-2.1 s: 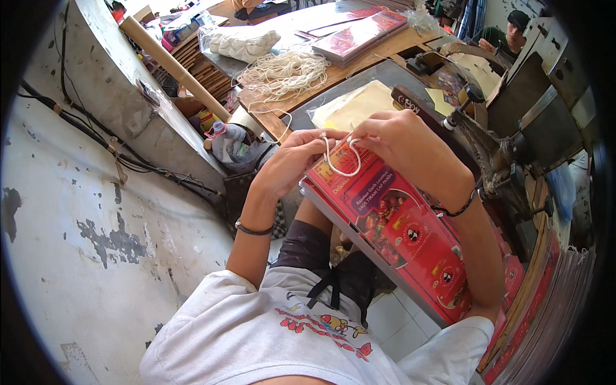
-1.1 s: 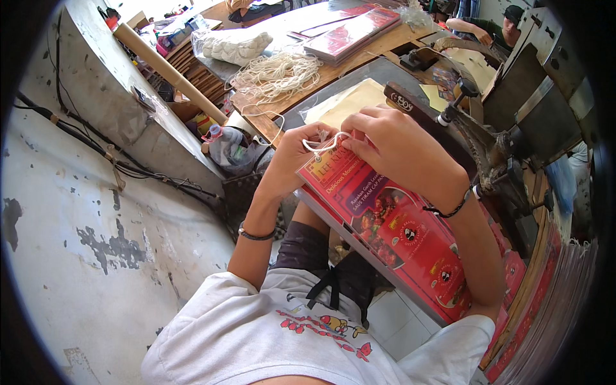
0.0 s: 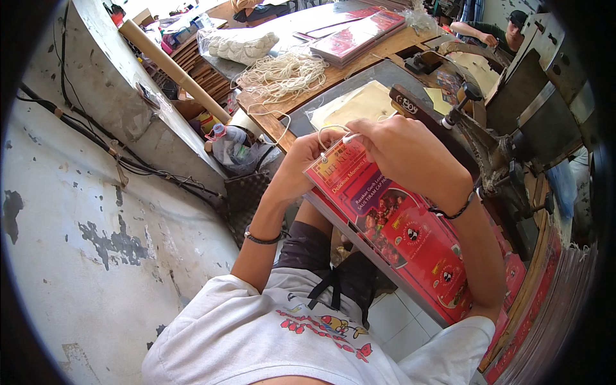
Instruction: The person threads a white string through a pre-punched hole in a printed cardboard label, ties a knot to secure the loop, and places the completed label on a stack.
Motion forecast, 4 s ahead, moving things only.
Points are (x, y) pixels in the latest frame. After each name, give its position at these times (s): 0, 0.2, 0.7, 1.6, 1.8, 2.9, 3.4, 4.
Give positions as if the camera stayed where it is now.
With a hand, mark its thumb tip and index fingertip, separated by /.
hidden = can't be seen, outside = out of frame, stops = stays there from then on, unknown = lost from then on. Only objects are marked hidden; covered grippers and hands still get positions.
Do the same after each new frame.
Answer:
white string: (332, 127) (331, 129) (324, 130) (328, 135) (329, 130) (352, 120) (355, 139) (358, 145)
left hand: (348, 155)/(353, 141) (348, 156)/(354, 141) (340, 155)/(345, 141) (346, 155)/(348, 143) (346, 156)/(349, 143) (347, 159)/(352, 143) (344, 152)/(353, 143) (337, 135)/(350, 145)
right hand: (365, 139)/(360, 134) (362, 140)/(360, 136) (348, 144)/(349, 139) (363, 135)/(359, 137) (358, 136)/(353, 130) (376, 92)/(361, 82) (369, 110)/(365, 104) (378, 126)/(381, 125)

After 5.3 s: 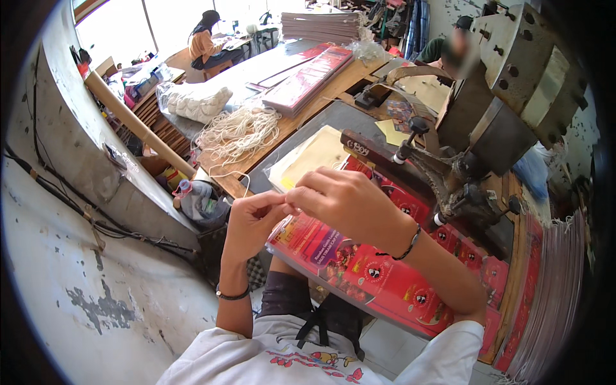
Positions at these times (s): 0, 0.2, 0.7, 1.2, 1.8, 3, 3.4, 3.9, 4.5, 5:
white string: (282, 223) (284, 221) (285, 210) (288, 216) (292, 219) (317, 217) (315, 214) (316, 214) (322, 226) (321, 225)
left hand: (289, 204)/(294, 202) (282, 205)/(286, 204) (281, 204)/(281, 205) (282, 203)/(281, 203) (285, 200)/(287, 204) (297, 210)/(298, 203) (292, 202)/(298, 198) (280, 205)/(303, 198) (302, 214)/(309, 207) (304, 214)/(312, 205)
right hand: (308, 210)/(302, 198) (305, 215)/(297, 203) (303, 207)/(300, 199) (293, 204)/(299, 199) (295, 202)/(294, 193) (301, 177)/(310, 173) (304, 187)/(311, 183) (307, 190)/(317, 187) (309, 197)/(315, 194) (307, 201)/(316, 197)

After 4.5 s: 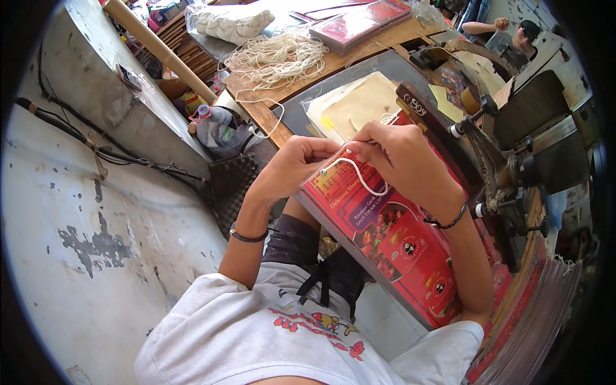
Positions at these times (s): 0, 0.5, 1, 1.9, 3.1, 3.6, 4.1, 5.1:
white string: (362, 181) (361, 180) (364, 186) (345, 204) (342, 212) (344, 216) (343, 214) (350, 205)
wooden-handled awl: hidden hidden hidden (422, 161) (405, 163) (397, 163) stops
left hand: (342, 162)/(349, 156) (345, 162)/(352, 154) (352, 160)/(349, 161) (348, 169)/(354, 155) (353, 177)/(350, 167) (353, 178)/(350, 167) (349, 166)/(351, 166) (347, 161)/(347, 165)
right hand: (358, 144)/(363, 143) (354, 149)/(362, 146) (375, 175)/(355, 161) (375, 196)/(356, 164) (374, 155)/(369, 162) (367, 153)/(363, 162) (364, 155)/(359, 157) (361, 154)/(355, 157)

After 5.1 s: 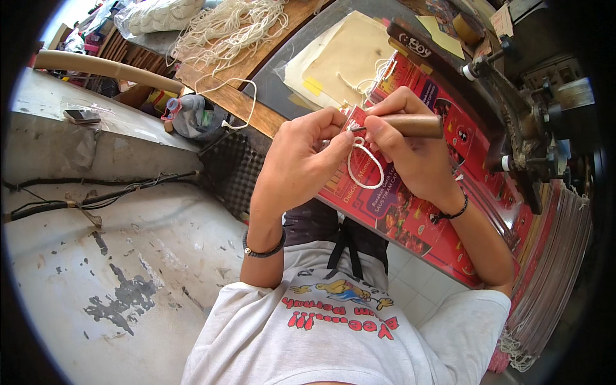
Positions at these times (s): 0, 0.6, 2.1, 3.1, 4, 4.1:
white string: (366, 185) (366, 184) (366, 184) (367, 171) (280, 120) (280, 123)
wooden-handled awl: (409, 126) (414, 124) (412, 123) (427, 117) (387, 128) (383, 130)
left hand: (351, 134)/(350, 136) (351, 136)/(347, 137) (353, 137)/(343, 140) (352, 130)/(343, 131) (224, 105)/(233, 108) (226, 108)/(235, 110)
right hand: (368, 125)/(360, 129) (375, 120)/(367, 127) (372, 120)/(363, 125) (385, 112)/(379, 123) (365, 120)/(367, 100) (367, 119)/(367, 100)

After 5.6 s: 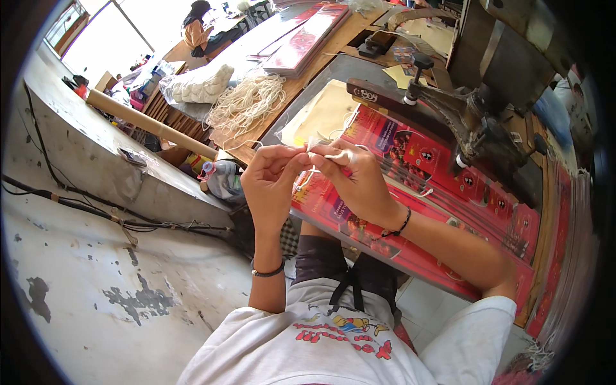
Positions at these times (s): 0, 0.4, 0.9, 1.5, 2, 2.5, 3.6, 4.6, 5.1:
white string: (313, 157) (328, 148) (328, 160) (304, 175) (300, 159) (307, 185) (290, 145) (309, 166) (306, 172)
left hand: (305, 157)/(293, 146) (315, 168)/(310, 155) (315, 170)/(307, 154) (309, 183)/(305, 164) (300, 158)/(294, 147) (298, 153)/(294, 142) (289, 154)/(285, 133) (306, 169)/(300, 166) (301, 174)/(304, 169)
right hand: (315, 160)/(309, 147) (312, 162)/(309, 162) (313, 161)/(307, 152) (306, 174)/(302, 162) (303, 181)/(306, 158) (309, 179)/(305, 160) (299, 187)/(298, 176) (311, 175)/(304, 156) (314, 163)/(313, 151)

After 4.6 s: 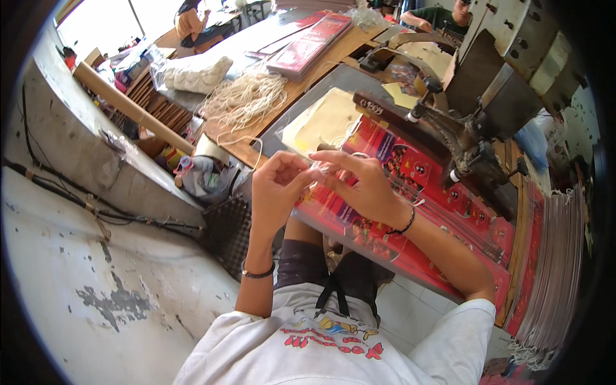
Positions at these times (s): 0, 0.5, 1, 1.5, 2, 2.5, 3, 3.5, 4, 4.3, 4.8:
white string: (318, 167) (314, 173) (317, 175) (325, 160) (334, 148) (321, 158) (322, 151) (322, 155) (315, 169) (324, 160) (314, 175)
left hand: (312, 171)/(306, 167) (308, 175)/(310, 170) (311, 176)/(314, 171) (318, 168)/(320, 159) (319, 166)/(324, 158) (324, 164)/(324, 151) (318, 155)/(319, 149) (319, 160)/(324, 151) (320, 165)/(320, 158) (320, 164)/(318, 152) (311, 163)/(313, 158)
right hand: (321, 177)/(315, 157) (326, 165)/(325, 154) (334, 178)/(319, 163) (336, 167)/(328, 159) (353, 137)/(351, 131) (331, 162)/(325, 156) (328, 165)/(327, 152) (334, 156)/(328, 144) (332, 156)/(330, 148) (331, 154)/(332, 149) (324, 163)/(326, 157)

